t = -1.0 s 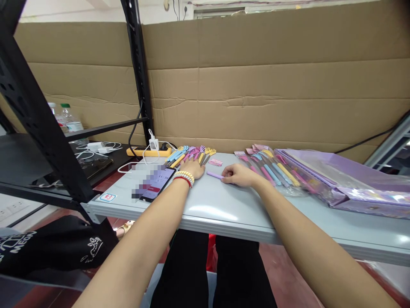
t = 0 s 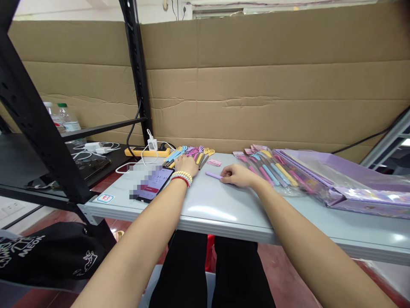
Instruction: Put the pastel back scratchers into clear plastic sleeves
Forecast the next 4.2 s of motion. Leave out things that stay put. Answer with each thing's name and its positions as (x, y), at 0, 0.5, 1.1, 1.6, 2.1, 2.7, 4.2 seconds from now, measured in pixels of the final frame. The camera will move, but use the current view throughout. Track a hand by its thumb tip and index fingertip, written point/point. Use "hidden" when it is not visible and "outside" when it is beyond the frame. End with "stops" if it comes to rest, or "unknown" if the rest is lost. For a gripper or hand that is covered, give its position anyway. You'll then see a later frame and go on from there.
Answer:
left hand: (195, 164)/(191, 161) (190, 160)/(186, 159) (186, 157)/(181, 158) (193, 156)/(189, 159) (186, 157)/(182, 156) (184, 157)/(178, 156) (214, 157)/(213, 163)
right hand: (221, 181)/(223, 180) (221, 180)/(222, 180) (224, 178)/(224, 178) (224, 178)/(224, 178) (229, 181)/(224, 178) (228, 180)/(223, 178) (246, 141)/(245, 149)

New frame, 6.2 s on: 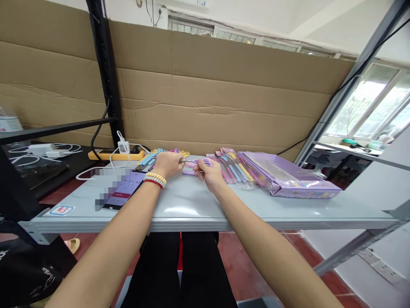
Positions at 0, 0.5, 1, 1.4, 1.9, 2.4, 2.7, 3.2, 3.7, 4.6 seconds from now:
purple handle grip: (190, 173) (190, 173) (190, 173) (190, 173) (197, 176) (197, 162) (198, 166) (204, 171) (198, 174) (200, 172)
purple telescopic back scratcher: (191, 162) (231, 158) (239, 163) (201, 152) (239, 154) (228, 154) (222, 154) (223, 154) (202, 158) (205, 159)
left hand: (181, 161)/(179, 163) (163, 154)/(164, 156) (162, 149)/(160, 154) (184, 160)/(180, 163) (192, 175)/(192, 174) (191, 165)/(194, 166) (194, 169)/(197, 168) (204, 175)/(202, 177) stops
right hand: (198, 157)/(199, 165) (312, 160)/(314, 169) (337, 169)/(333, 177) (215, 141)/(215, 150) (225, 147)/(225, 153) (219, 149)/(220, 155) (213, 148)/(216, 156) (230, 124)/(230, 141) (192, 134)/(203, 148) (200, 137)/(204, 152)

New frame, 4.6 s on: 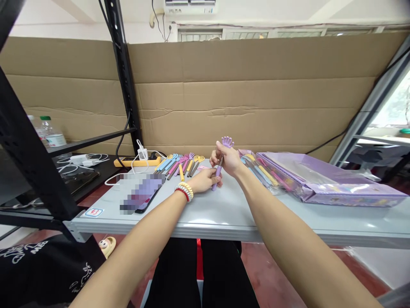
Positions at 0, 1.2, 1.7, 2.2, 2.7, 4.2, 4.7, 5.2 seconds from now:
purple handle grip: (217, 175) hidden hidden (173, 156) (180, 157) (170, 156) (187, 163) (178, 159)
purple telescopic back scratcher: (222, 162) (215, 164) (214, 156) (273, 158) (224, 159) (256, 158) (209, 167) (211, 159)
left hand: (223, 178)/(219, 180) (214, 168)/(214, 166) (199, 158)/(201, 159) (189, 156)/(192, 156) (200, 159)/(202, 161) (189, 157)/(192, 155) (205, 166)/(210, 165) (203, 163)/(205, 163)
right hand: (215, 139)/(220, 155) (226, 150)/(224, 159) (238, 146)/(241, 154) (368, 158)/(383, 162) (263, 159)/(266, 161) (344, 158)/(345, 157) (224, 171)/(227, 173) (228, 160)/(228, 161)

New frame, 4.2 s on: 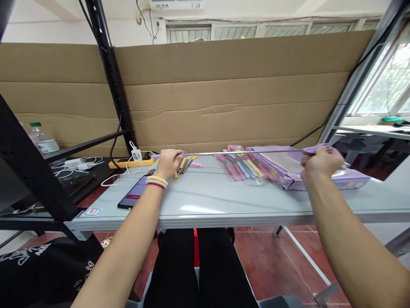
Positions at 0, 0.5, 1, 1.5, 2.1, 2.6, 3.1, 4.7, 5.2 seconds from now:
purple handle grip: (161, 156) (177, 161) (169, 158) (162, 155) hidden hidden (198, 165) (228, 176) (216, 174)
purple telescopic back scratcher: (240, 152) (199, 163) (200, 156) (246, 149) (227, 150) (195, 157) (208, 162) (221, 164) (220, 161)
left hand: (179, 155)/(183, 153) (195, 163)/(200, 161) (193, 160)/(196, 159) (177, 155)/(181, 153) (185, 157)/(187, 158) (192, 160)/(193, 159) (199, 167)/(197, 167) (181, 173)/(176, 170) (177, 166)/(173, 165)
right hand: (315, 148)/(315, 148) (212, 166)/(215, 168) (216, 156)/(216, 157) unknown

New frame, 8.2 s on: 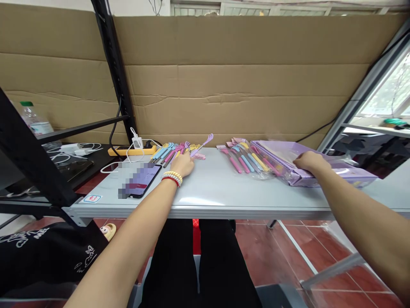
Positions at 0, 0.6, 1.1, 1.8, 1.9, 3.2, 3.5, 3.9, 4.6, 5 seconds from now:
purple handle grip: (194, 152) (190, 146) (204, 156) (212, 165) (215, 164) (210, 154) (210, 152) (206, 153) (200, 154) (200, 153)
purple telescopic back scratcher: (201, 146) (195, 136) (216, 150) (219, 150) (221, 150) (206, 152) (206, 150) (205, 151) (190, 147) (190, 145)
clear plastic sleeve: hidden (257, 104) (195, 132) (202, 156) (200, 153) (191, 144) (193, 145) (193, 146) (177, 141) (172, 130)
left hand: (192, 157)/(190, 157) (190, 150)/(190, 151) (204, 160)/(207, 156) (205, 157)/(203, 164) (202, 153)/(200, 160) (196, 146)/(194, 145) (203, 150)/(198, 148) (209, 156)/(206, 154) (185, 137)/(183, 141) (203, 149)/(202, 151)

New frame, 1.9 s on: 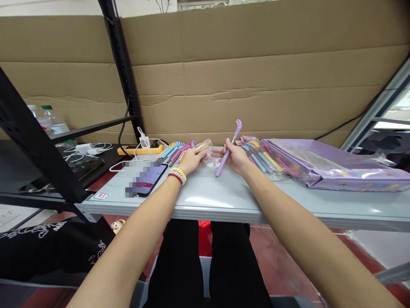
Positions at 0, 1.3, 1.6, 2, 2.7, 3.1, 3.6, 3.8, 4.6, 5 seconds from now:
purple handle grip: (222, 163) (217, 153) (217, 151) (213, 152) (206, 153) (206, 152) (206, 152) (207, 158) (205, 154) (197, 148)
purple telescopic back scratcher: (229, 149) (212, 151) (213, 149) (211, 150) (196, 146) (196, 144) (193, 145) (197, 144) (197, 142) (186, 140)
clear plastic sleeve: (206, 152) (197, 143) (200, 143) (199, 145) (182, 140) (177, 128) (181, 138) (191, 137) (194, 140) (186, 140)
left hand: (208, 152)/(207, 159) (202, 145)/(200, 144) (209, 149)/(204, 147) (216, 155)/(212, 154) (191, 136)/(188, 139) (209, 148)/(208, 150) (200, 142)/(198, 146) (211, 152)/(209, 153) (216, 159)/(213, 160) (207, 149)/(205, 153)
right hand: (227, 134)/(225, 151) (214, 151)/(221, 161) (214, 150)/(216, 152) (211, 152)/(209, 154) (210, 155)/(213, 160) (210, 152)/(212, 147) (211, 161)/(211, 155) (207, 171)/(209, 161) (208, 164)/(211, 160) (209, 165)/(215, 152)

